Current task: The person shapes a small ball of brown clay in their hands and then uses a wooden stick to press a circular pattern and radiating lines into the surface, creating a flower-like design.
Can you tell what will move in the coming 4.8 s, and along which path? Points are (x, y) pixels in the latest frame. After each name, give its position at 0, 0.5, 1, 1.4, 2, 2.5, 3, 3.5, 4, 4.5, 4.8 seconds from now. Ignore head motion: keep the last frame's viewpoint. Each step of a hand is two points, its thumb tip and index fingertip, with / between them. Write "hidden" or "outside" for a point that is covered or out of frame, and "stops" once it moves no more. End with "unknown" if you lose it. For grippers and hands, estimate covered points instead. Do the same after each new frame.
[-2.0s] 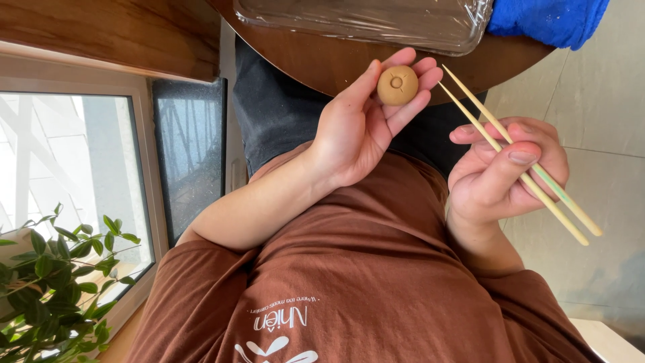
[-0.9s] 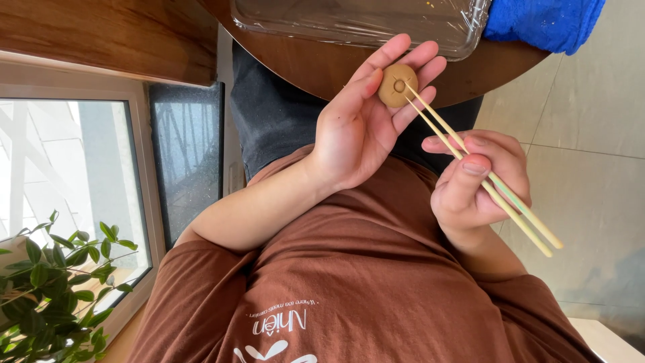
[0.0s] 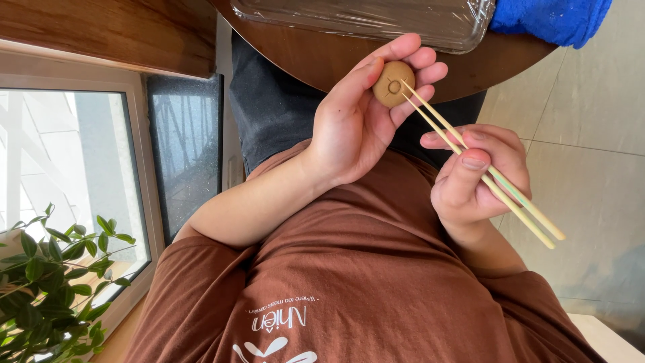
left hand: (379, 61)/(416, 41) (381, 63)/(417, 44) (380, 62)/(416, 43) (378, 62)/(414, 43) (370, 58)/(409, 28) (372, 58)/(406, 36) (379, 58)/(407, 56) (374, 58)/(401, 45) (374, 59)/(399, 46) stops
right hand: (480, 150)/(472, 136) (477, 149)/(469, 136) (475, 148)/(468, 135) (475, 148)/(466, 135) (485, 155)/(478, 141) (490, 149)/(480, 140) (493, 152)/(485, 141) (475, 152)/(467, 138) (468, 150)/(464, 138) (466, 148)/(458, 137) (465, 148)/(459, 135)

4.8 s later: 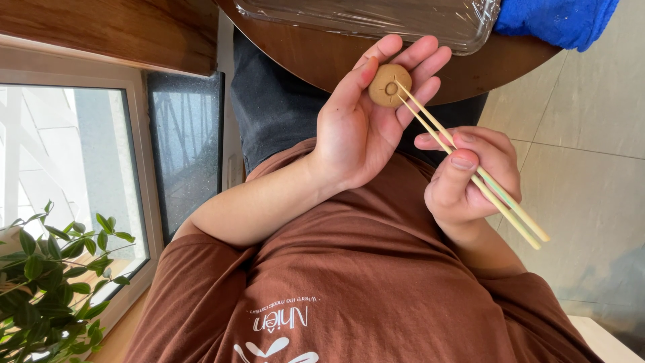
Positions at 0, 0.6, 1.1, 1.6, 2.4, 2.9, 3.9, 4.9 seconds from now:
pair of wooden chopsticks: (471, 166) (483, 172) (491, 169) (581, 81) (466, 176) (461, 172) (453, 173) (476, 181)
left hand: (374, 60)/(399, 46) (362, 46)/(394, 49) (379, 57)/(412, 45) (372, 60)/(412, 55) (377, 52)/(409, 46) (377, 62)/(409, 48) (378, 58)/(405, 56) (369, 53)/(403, 45)
right hand: (467, 151)/(460, 138) (484, 158)/(478, 143) (495, 153)/(481, 141) (589, 55)/(581, 48) (470, 166)/(463, 151) (461, 165)/(456, 149) (452, 163)/(448, 148) (485, 175)/(484, 156)

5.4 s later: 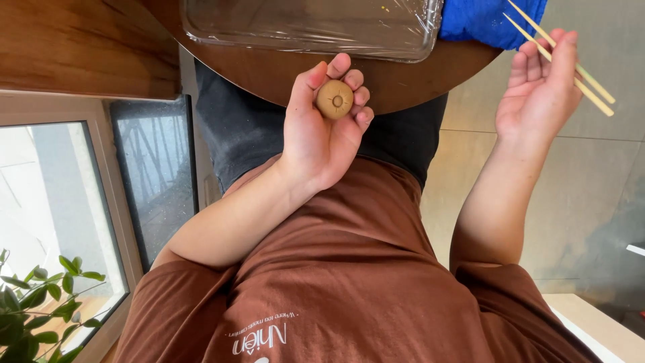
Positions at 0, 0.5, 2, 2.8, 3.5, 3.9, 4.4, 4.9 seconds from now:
brown clay ball: (335, 100) (342, 104) (368, 89) (369, 95) (370, 95) (366, 93) (359, 93) (370, 90)
pair of wooden chopsticks: (560, 57) (574, 87) (461, 165) (445, 172) (443, 171) (450, 176) (464, 175) (458, 173)
left hand: (323, 68)/(343, 65) (325, 70)/(360, 68) (364, 110)/(366, 47) (383, 118)/(371, 48) (385, 120)/(372, 50) (383, 115)/(372, 52) stops
right hand: (578, 40)/(558, 35) (607, 82)/(584, 74) (465, 155)/(456, 143) (446, 163)/(438, 148) (444, 162)/(437, 147) (453, 168)/(445, 154) (471, 167)/(464, 152) (463, 164)/(457, 152)

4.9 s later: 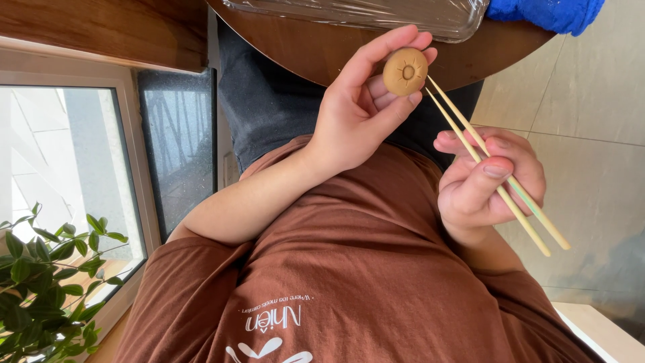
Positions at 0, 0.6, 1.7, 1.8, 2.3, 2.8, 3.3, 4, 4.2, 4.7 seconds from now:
brown clay ball: (405, 72) (400, 75) (401, 76) (401, 76) (392, 52) (406, 11) (407, 5) (402, 28) stops
pair of wooden chopsticks: (493, 166) (481, 164) (476, 162) (477, 163) (583, 109) (623, 41) (629, 55) (533, 87) (495, 114) (478, 122)
left hand: (418, 99)/(409, 33) (416, 99)/(410, 38) (419, 103)/(412, 42) (419, 102)/(412, 41) (409, 77)/(405, 17) (419, 41)/outside (421, 40)/outside (417, 59)/outside (417, 62)/outside (417, 65)/outside
right hand: (500, 156)/(493, 144) (485, 154)/(478, 138) (480, 152)/(473, 138) (482, 153)/(475, 139) (598, 90)/(581, 80) (637, 11)/(608, 25) (628, 19)/(615, 25) (553, 75)/(529, 66) (502, 95)/(480, 86) (479, 103)/(458, 97)

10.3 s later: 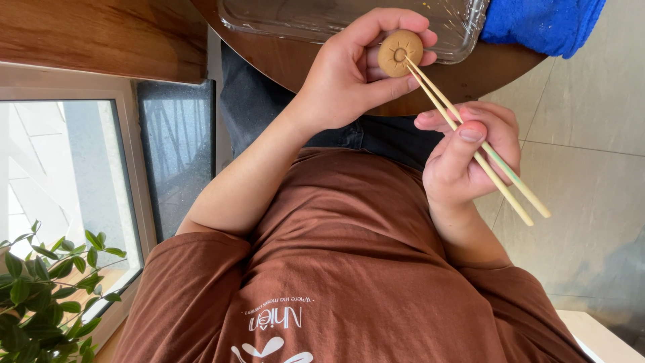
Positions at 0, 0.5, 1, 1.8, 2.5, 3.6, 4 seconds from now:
brown clay ball: (400, 53) (408, 55) (407, 53) (408, 55) (409, 56) (416, 43) (413, 52)
pair of wooden chopsticks: (474, 140) (498, 140) (493, 142) (480, 138) (477, 138) (493, 140) (486, 139)
left hand: (419, 84)/(422, 27) (420, 88)/(426, 11) (419, 90)/(427, 22) (423, 88)/(428, 23) (423, 89)/(427, 26) (417, 78)/(427, 13) (424, 86)/(425, 17)
right hand: (475, 120)/(451, 120) (507, 121)/(486, 117) (501, 122)/(473, 124) (483, 118)/(460, 117) (479, 117)/(455, 118) (502, 121)/(475, 121) (491, 119)/(462, 122)

